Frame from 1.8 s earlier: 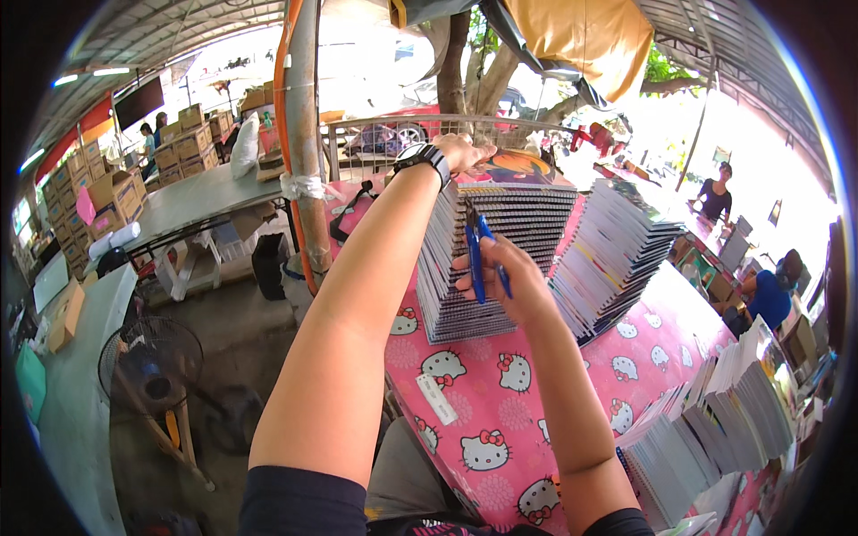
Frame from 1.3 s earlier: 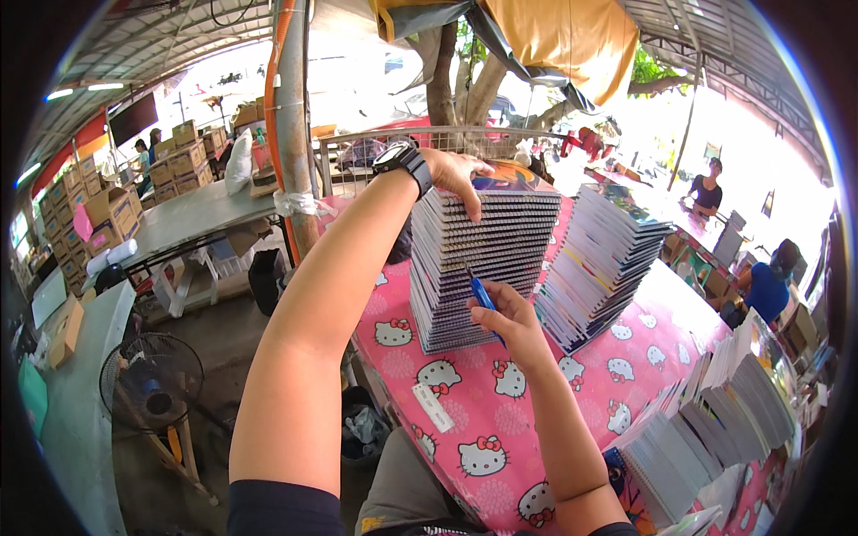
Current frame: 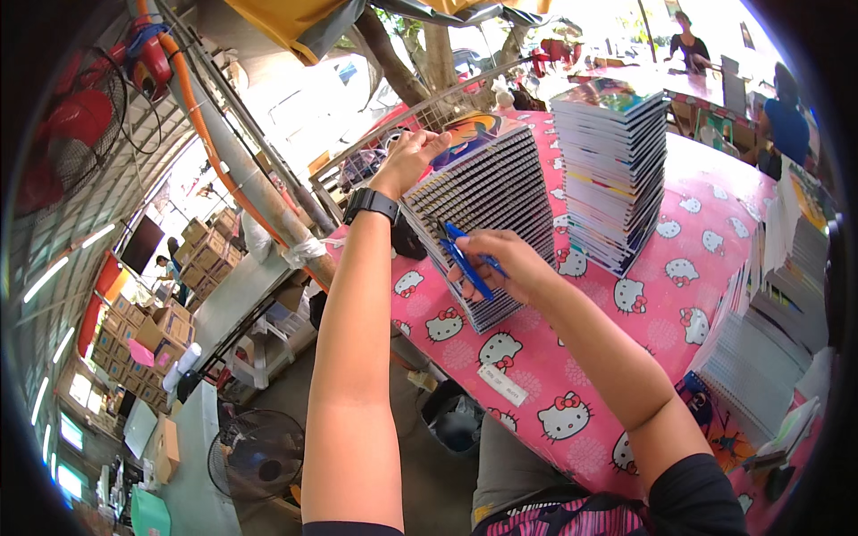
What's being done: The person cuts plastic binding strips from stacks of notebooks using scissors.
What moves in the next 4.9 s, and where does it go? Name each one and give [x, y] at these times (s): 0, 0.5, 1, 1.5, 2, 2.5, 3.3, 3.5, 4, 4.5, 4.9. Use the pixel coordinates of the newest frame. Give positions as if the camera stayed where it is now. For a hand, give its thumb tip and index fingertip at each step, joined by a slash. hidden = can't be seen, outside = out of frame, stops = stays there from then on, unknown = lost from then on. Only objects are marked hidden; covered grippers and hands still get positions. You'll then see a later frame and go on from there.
blue-handled cutting pliers: [463, 253] [464, 247] [461, 254] [467, 268] [471, 261] [471, 260] [471, 267] [472, 266] [474, 274] [476, 278] [480, 293]
right hand: [463, 245]/[458, 247] [466, 269]/[474, 229] [463, 266]/[467, 246] [468, 265]/[461, 265] [470, 276]/[467, 266] [474, 281]/[478, 240] [474, 287]/[480, 247] [479, 280]/[481, 246] [476, 288]/[484, 256] [477, 290]/[480, 269] [480, 287]/[476, 283]

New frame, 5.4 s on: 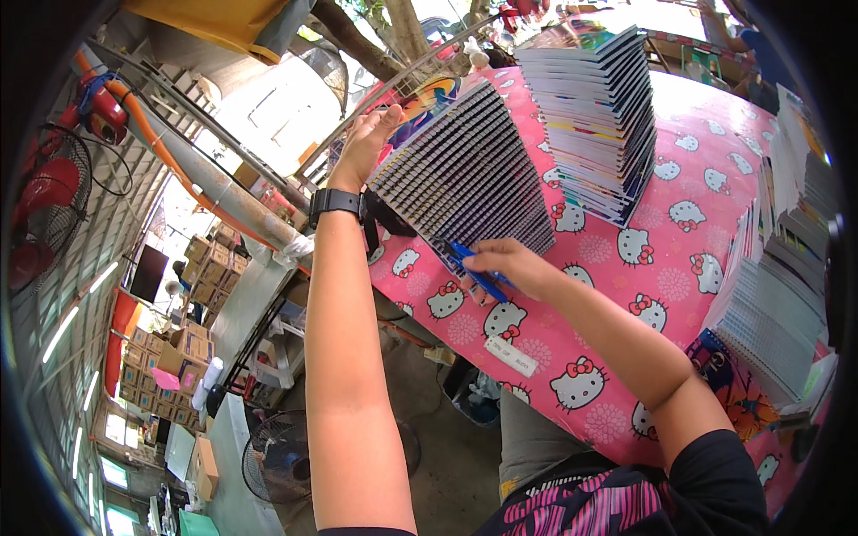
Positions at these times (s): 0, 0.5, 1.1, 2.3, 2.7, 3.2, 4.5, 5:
blue-handled cutting pliers: [471, 265] [474, 270] [470, 266] [488, 283] [484, 277] [483, 282] [485, 284] [490, 297]
right hand: [470, 268]/[466, 264] [471, 277]/[469, 267] [476, 286]/[475, 255] [483, 295]/[483, 272] [492, 293]/[489, 260] [488, 298]/[490, 264] [489, 305]/[487, 272] [487, 301]/[483, 295]

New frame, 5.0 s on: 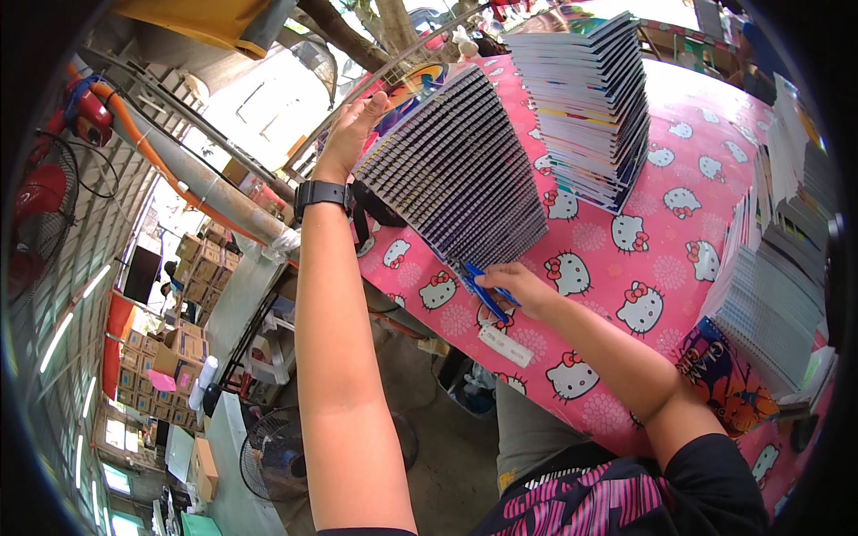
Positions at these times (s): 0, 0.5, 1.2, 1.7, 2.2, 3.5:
blue-handled cutting pliers: [483, 287] [476, 278] [476, 281] [476, 281] [481, 283] [520, 336]
left hand: [378, 91]/[386, 106] [380, 92]/[386, 106] [376, 93]/[382, 107] [377, 93]/[383, 107] [375, 94]/[380, 108] [354, 103]/[358, 102]
right hand: [479, 291]/[475, 285] [484, 295]/[483, 256] [482, 299]/[483, 268] [482, 296]/[481, 268] [490, 296]/[488, 265] [513, 336]/[506, 329]

